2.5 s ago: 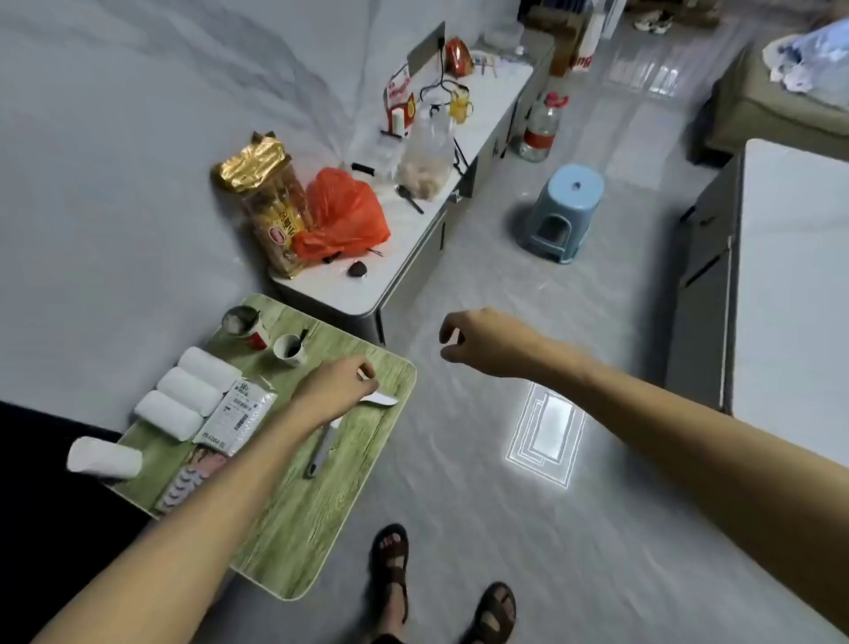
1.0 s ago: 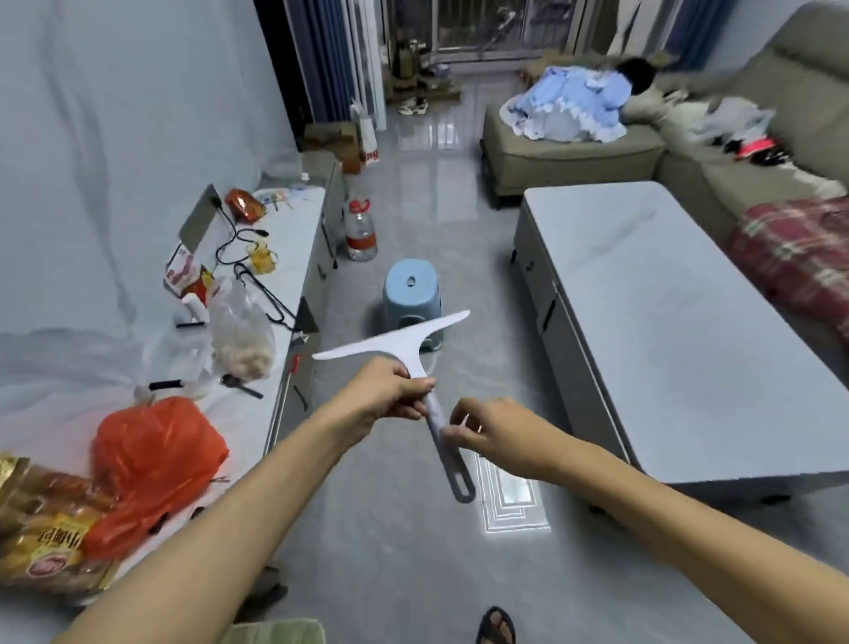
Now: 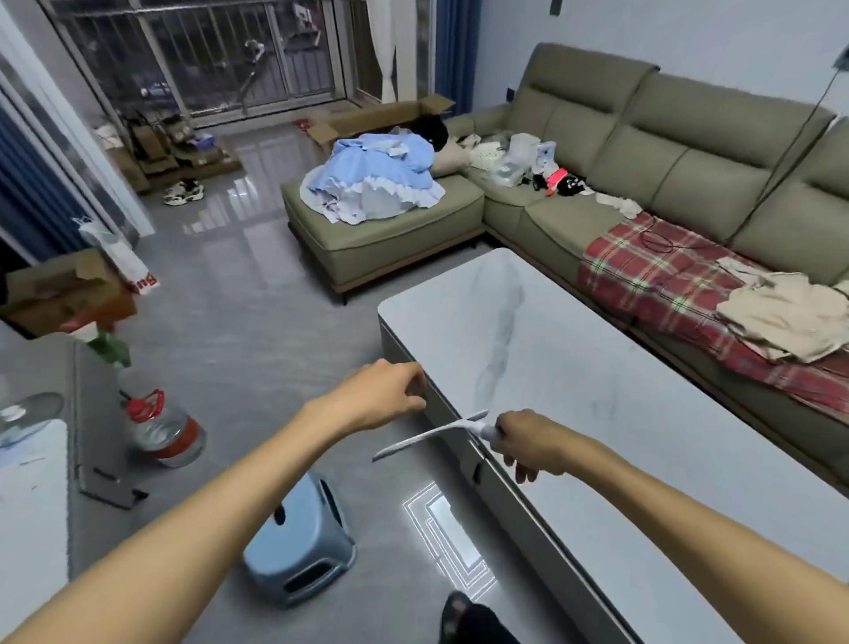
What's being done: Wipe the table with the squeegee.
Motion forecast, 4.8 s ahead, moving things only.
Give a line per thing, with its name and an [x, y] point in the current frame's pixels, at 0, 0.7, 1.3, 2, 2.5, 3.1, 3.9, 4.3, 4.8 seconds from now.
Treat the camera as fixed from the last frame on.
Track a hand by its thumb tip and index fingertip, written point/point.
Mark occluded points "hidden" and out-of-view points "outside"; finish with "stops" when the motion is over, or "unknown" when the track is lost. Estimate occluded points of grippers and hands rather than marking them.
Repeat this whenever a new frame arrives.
white squeegee with grey handle: [475, 425] [474, 250] [494, 254] [504, 254] [525, 253] [506, 282] [479, 278] [499, 257] [450, 277]
left hand: [422, 397]/[420, 386] [435, 233]/[434, 234] [450, 265]/[447, 264] [459, 279]/[454, 280] [457, 280]/[455, 278] [455, 280]/[454, 278] [431, 286]/[432, 283] [418, 288]/[420, 286] [407, 295]/[408, 292]
right hand: [482, 424]/[502, 445] [478, 249]/[482, 260] [495, 253]/[495, 257] [505, 263]/[508, 258] [524, 255]/[523, 257] [502, 280]/[508, 278] [483, 284]/[484, 274] [495, 264]/[501, 260] [461, 287]/[458, 277]

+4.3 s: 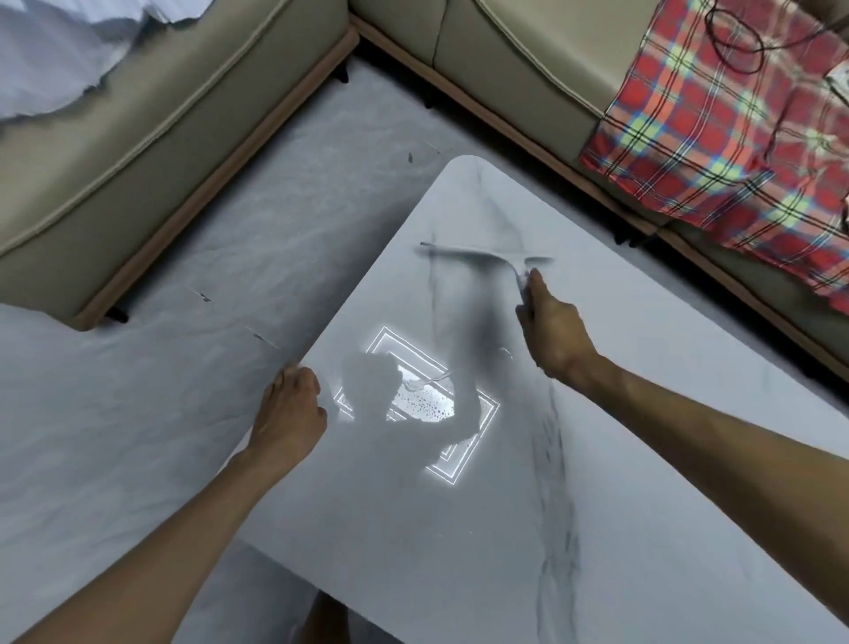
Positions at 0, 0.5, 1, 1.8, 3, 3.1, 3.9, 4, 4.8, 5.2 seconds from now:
white squeegee with grey handle: [519, 266] [396, 370] [370, 347] [304, 499] [296, 541] [332, 529] [339, 592] [332, 596] [399, 619] [485, 565]
left hand: [307, 407]/[310, 392] [287, 444]/[285, 427] [244, 464]/[240, 451] [190, 502]/[193, 492] [237, 508]/[234, 531] [258, 512]/[256, 533] [276, 528]/[289, 521] [272, 534]/[283, 528] [318, 535]/[321, 518] [321, 541]/[325, 521]
right hand: [521, 309]/[527, 274] [444, 415]/[421, 371] [405, 378]/[389, 339] [343, 513]/[322, 474] [350, 540]/[312, 517] [396, 529]/[356, 507] [388, 595]/[358, 569] [377, 595]/[348, 571] [451, 608]/[418, 592] [536, 562]/[502, 550]

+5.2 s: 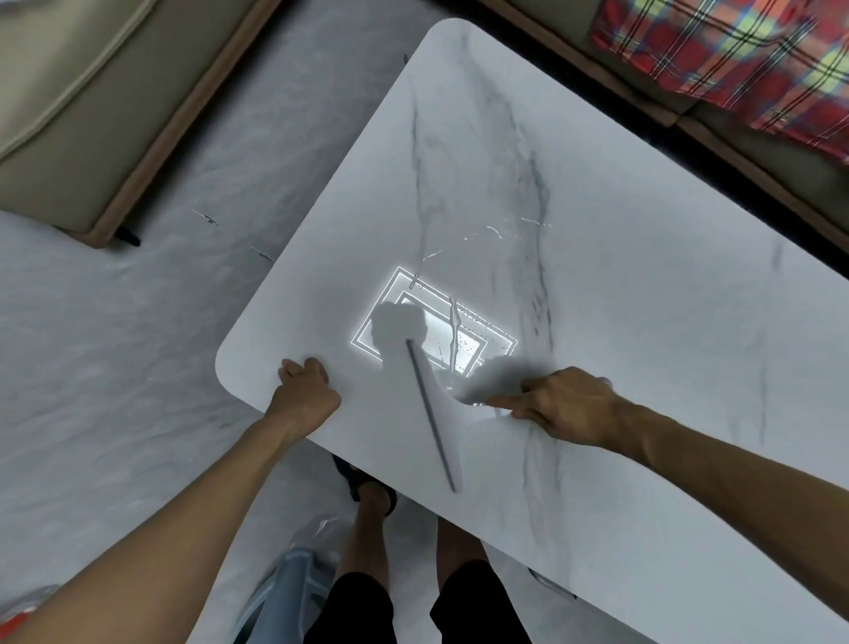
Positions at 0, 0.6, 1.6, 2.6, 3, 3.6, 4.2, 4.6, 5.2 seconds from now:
white squeegee with grey handle: [464, 412] [307, 408] [540, 133] [648, 122] [617, 247] [677, 180] [706, 155] [607, 238] [671, 174]
left hand: [317, 402]/[321, 388] [255, 361]/[252, 351] [396, 315]/[382, 288] [442, 295]/[433, 274] [449, 291]/[436, 271] [450, 296]/[440, 282] [454, 295]/[440, 277] [455, 295]/[440, 274] [414, 346]/[418, 332]
right hand: [513, 407]/[480, 398] [352, 398]/[323, 388] [565, 164]/[551, 155] [660, 146]/[645, 154] [637, 296]/[628, 261] [677, 216]/[666, 224] [714, 187]/[698, 186] [633, 290]/[622, 251] [686, 208]/[667, 200]

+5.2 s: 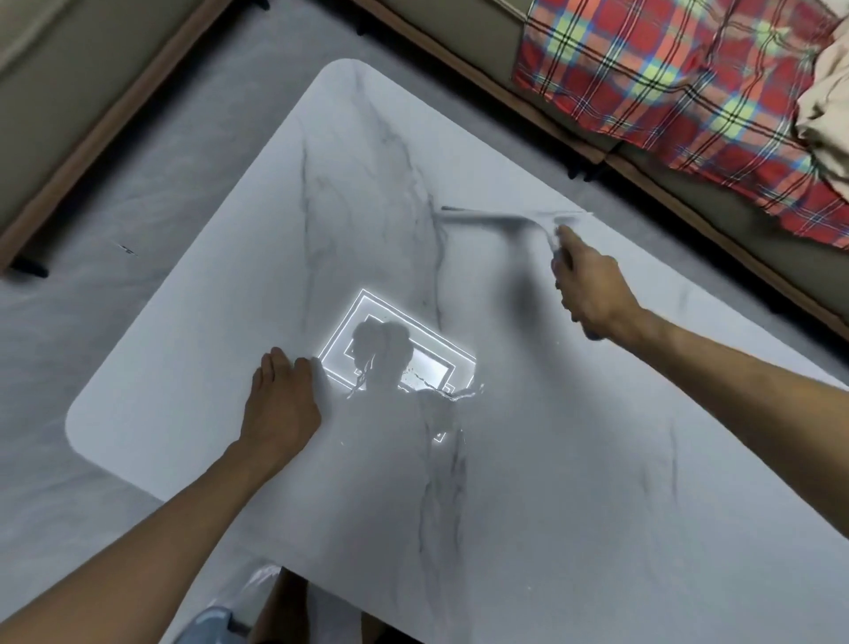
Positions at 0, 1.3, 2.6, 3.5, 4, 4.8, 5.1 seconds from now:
white squeegee with grey handle: [545, 223] [279, 536] [310, 569] [219, 568] [349, 544] [500, 616] outside
left hand: [288, 400]/[298, 383] [195, 475]/[198, 493] [249, 541]/[256, 532] [161, 515]/[162, 505] [245, 505]/[249, 525] [360, 596]/[362, 591] [361, 610]/[360, 605]
right hand: [560, 258]/[545, 249] [325, 548]/[303, 512] [363, 576]/[334, 547] [274, 558]/[245, 530] [402, 562]/[374, 533] outside/[525, 600] outside/[434, 624]

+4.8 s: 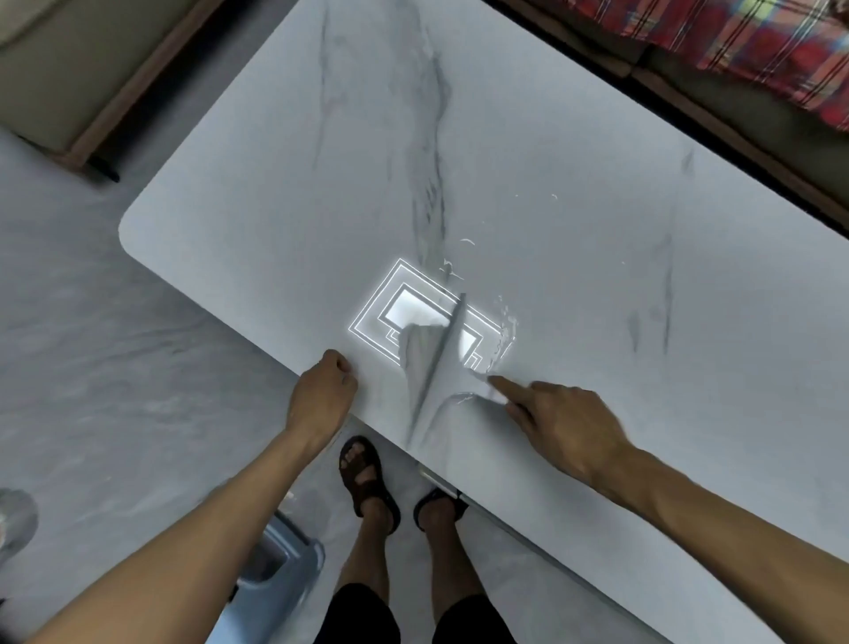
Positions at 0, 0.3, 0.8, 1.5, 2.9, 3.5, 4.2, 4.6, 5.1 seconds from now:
white squeegee with grey handle: [464, 380] [384, 418] [549, 418] [507, 417] [642, 204] [661, 155] [629, 93] [561, 226] [609, 114]
left hand: [344, 375]/[348, 375] [346, 393]/[346, 390] [382, 414]/[380, 396] [386, 405]/[378, 392] [460, 230]/[446, 224] [457, 234]/[447, 231] [401, 251]/[394, 254] [405, 265]/[397, 255] [395, 296]/[388, 283]
right hand: [509, 401]/[490, 371] [432, 426]/[408, 401] [608, 430]/[578, 404] [565, 421]/[535, 400] [679, 249]/[670, 221] [672, 208]/[674, 188] [622, 122]/[630, 109] [604, 270]/[586, 232] [621, 151]/[616, 147]

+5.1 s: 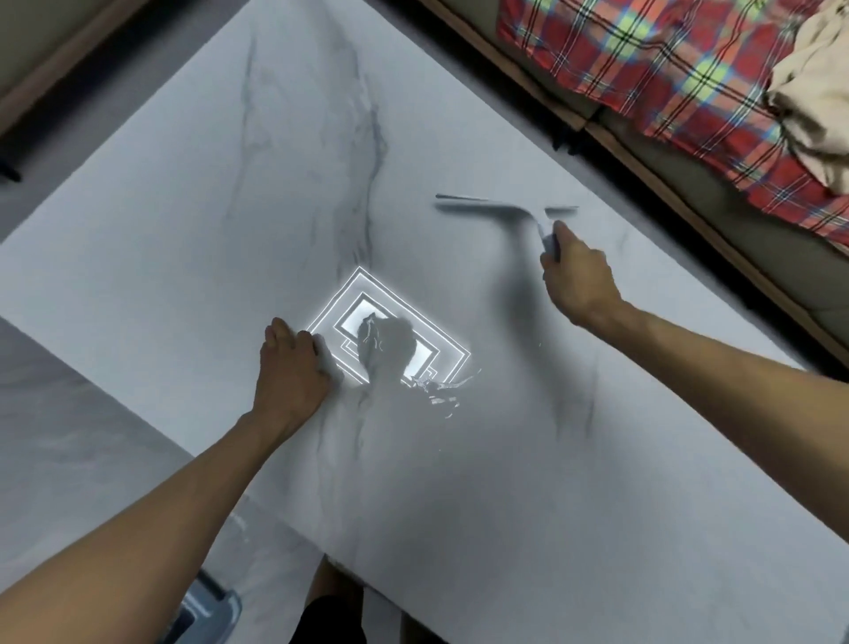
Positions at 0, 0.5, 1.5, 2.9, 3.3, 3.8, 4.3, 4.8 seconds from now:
white squeegee with grey handle: [537, 214] [388, 310] [525, 368] [678, 341] [658, 326] [628, 337] [600, 411] [547, 525]
left hand: [306, 377]/[302, 359] [287, 361]/[292, 361] [399, 343]/[402, 345] [460, 372]/[451, 343] [451, 371]/[444, 357] [368, 446]/[369, 428] [356, 493]/[361, 476] [324, 520]/[325, 512]
right hand: [547, 253]/[543, 247] [438, 359]/[415, 317] [586, 411]/[560, 373] [701, 392]/[693, 369] [657, 373]/[657, 346] [635, 375]/[638, 344] [621, 470]/[625, 431] [568, 599]/[561, 551]

